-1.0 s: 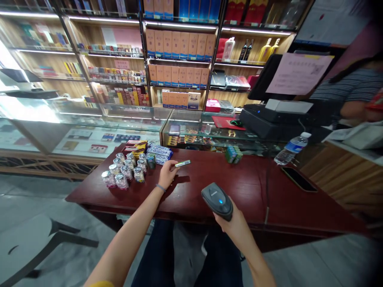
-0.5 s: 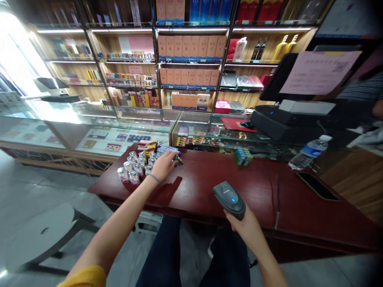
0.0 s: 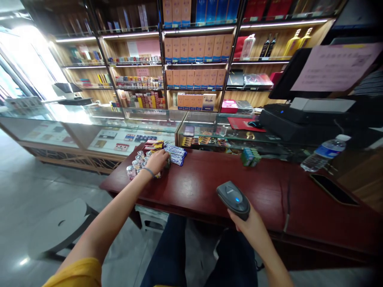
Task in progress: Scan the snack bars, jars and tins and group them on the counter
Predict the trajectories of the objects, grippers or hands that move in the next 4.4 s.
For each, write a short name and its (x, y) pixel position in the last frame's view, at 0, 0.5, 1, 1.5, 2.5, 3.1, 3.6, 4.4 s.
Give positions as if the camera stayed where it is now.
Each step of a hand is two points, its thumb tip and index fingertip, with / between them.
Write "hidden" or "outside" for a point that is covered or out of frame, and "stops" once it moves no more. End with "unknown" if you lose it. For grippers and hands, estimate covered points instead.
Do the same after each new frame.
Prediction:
gray handheld barcode scanner: (233, 199) (235, 200) (236, 200) (262, 202) (307, 210) (300, 210) (262, 206) (244, 207)
small green gum pack: (245, 156) (245, 156) (245, 156) (245, 156) (244, 153) (241, 162) (208, 164) (203, 165)
left hand: (165, 161)/(168, 159) (165, 161)/(168, 160) (165, 161)/(168, 158) (197, 158)/(199, 155) (248, 164)/(253, 156) (238, 164)/(240, 160) (203, 168)/(202, 164) (200, 168)/(198, 164)
right hand: (229, 209)/(231, 198) (230, 209)/(232, 198) (231, 209)/(233, 199) (255, 211)/(256, 205) (297, 216)/(297, 210) (291, 216)/(293, 212) (258, 216)/(259, 208) (241, 217)/(243, 210)

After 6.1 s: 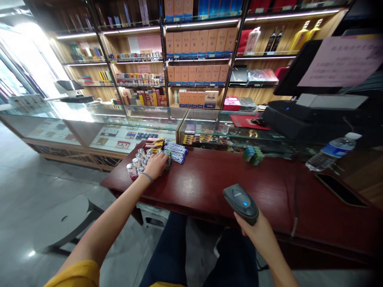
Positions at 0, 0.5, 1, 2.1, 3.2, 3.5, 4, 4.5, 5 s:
gray handheld barcode scanner: (241, 203) (242, 203) (254, 203) (317, 207) (281, 199) (243, 198) (220, 203) (224, 202) (227, 203)
small green gum pack: hidden hidden (251, 154) (257, 151) (232, 159) (198, 164) (184, 169) (166, 167) (164, 166)
left hand: (165, 164)/(168, 161) (164, 163)/(168, 161) (176, 161)/(178, 155) (257, 165)/(264, 154) (225, 163)/(221, 157) (193, 168)/(188, 164) (179, 174)/(176, 170) (163, 170)/(163, 165) (163, 169)/(165, 165)
right hand: (235, 212)/(239, 208) (237, 212)/(239, 206) (247, 212)/(249, 204) (303, 212)/(305, 212) (272, 206)/(277, 209) (238, 208)/(241, 202) (218, 216)/(216, 203) (222, 214)/(222, 203) (223, 215)/(224, 204)

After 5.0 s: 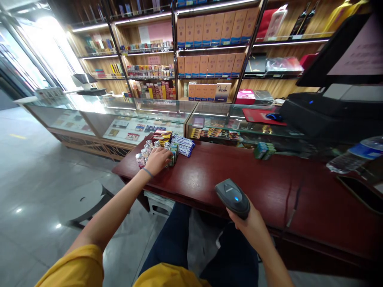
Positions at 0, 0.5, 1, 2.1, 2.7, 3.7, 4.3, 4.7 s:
gray handheld barcode scanner: (233, 198) (230, 196) (231, 195) (281, 194) (302, 193) (284, 193) (237, 194) (236, 194)
small green and blue gum pack: (260, 150) (260, 150) (260, 150) (260, 150) (262, 149) (228, 157) (200, 158) (200, 158)
left hand: (169, 160)/(172, 157) (168, 162)/(172, 157) (169, 160)/(173, 156) (226, 157)/(232, 151) (259, 157)/(265, 146) (224, 160)/(220, 156) (197, 161)/(193, 158) (197, 161)/(194, 157)
right hand: (228, 208)/(230, 198) (226, 207)/(227, 196) (228, 205)/(230, 195) (273, 202)/(275, 200) (293, 199)/(296, 197) (276, 199)/(278, 199) (234, 204)/(235, 195) (232, 206)/(233, 197)

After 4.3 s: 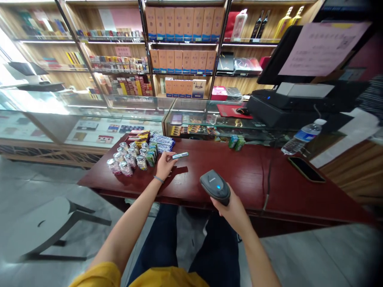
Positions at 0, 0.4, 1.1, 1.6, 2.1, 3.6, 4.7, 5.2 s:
gray handheld barcode scanner: (215, 187) (214, 187) (218, 185) (218, 185) (217, 186) (260, 178) (266, 173) (240, 181)
small green and blue gum pack: (180, 155) (180, 156) (165, 145) (164, 146) (162, 147) (158, 148) stops
small green and blue gum pack: (233, 141) (233, 141) (233, 141) (233, 141) (233, 141) (233, 141) (227, 144) (188, 158)
left hand: (178, 159)/(173, 156) (178, 159)/(174, 156) (163, 147)/(167, 143) (161, 149)/(165, 146) (160, 148)/(164, 143) (218, 147)/(221, 141) (227, 146)/(228, 143) (184, 160)/(184, 155)
right hand: (213, 197)/(214, 187) (212, 199)/(212, 189) (214, 195)/(216, 188) (214, 195)/(215, 188) (213, 196)/(215, 188) (253, 185)/(256, 187) (259, 180)/(261, 179) (235, 188)/(237, 186)

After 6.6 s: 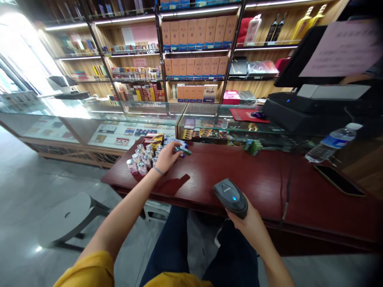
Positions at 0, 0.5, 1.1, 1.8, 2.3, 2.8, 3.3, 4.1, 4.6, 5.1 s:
gray handheld barcode scanner: (231, 198) (232, 198) (232, 198) (236, 197) (268, 193) (286, 190) (281, 186) (264, 186) (234, 193) (226, 196)
small green and blue gum pack: (184, 150) (175, 147) (174, 150) (176, 150) (173, 152) stops
small green and blue gum pack: (248, 145) (248, 145) (248, 145) (248, 145) (248, 145) (248, 145) (249, 143) (210, 153) (195, 161) (195, 162)
left hand: (181, 152)/(181, 146) (174, 150)/(176, 146) (172, 153)/(175, 148) (178, 152)/(179, 146) (222, 155)/(225, 149) (243, 148)/(245, 140) (248, 146)/(251, 137) (209, 155)/(208, 151) (193, 165)/(192, 160) (193, 165)/(192, 161)
right hand: (227, 208)/(228, 197) (228, 208)/(229, 200) (228, 208)/(230, 201) (232, 206)/(233, 197) (264, 202)/(262, 195) (282, 198)/(280, 192) (277, 192)/(275, 189) (259, 193)/(260, 190) (231, 202)/(233, 197) (226, 209)/(224, 197)

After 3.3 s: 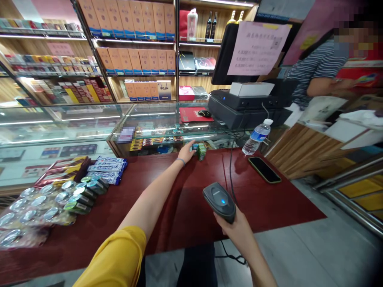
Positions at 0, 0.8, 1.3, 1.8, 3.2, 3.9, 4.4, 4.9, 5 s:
gray handheld barcode scanner: (220, 201) (197, 218) (164, 240) (156, 246) (157, 250) (157, 249) (159, 248) (167, 243) (170, 241)
small green and blue gum pack: (195, 148) (148, 175) (123, 195) (123, 197) (87, 198) (90, 195) (89, 195) (75, 194) (72, 194)
left hand: (195, 151)/(196, 141) (147, 178)/(145, 172) (123, 200)/(122, 192) (122, 200)/(121, 195) (86, 197)/(92, 189) (89, 196)/(94, 188) (89, 195)/(93, 187) (103, 193)/(107, 187) (113, 193)/(117, 188)
right hand: (215, 212)/(215, 204) (190, 234)/(194, 223) (158, 260)/(164, 245) (154, 270)/(154, 248) (151, 272)/(157, 251) (151, 271)/(157, 251) (154, 268)/(160, 245) (161, 264)/(167, 240) (163, 261)/(171, 239)

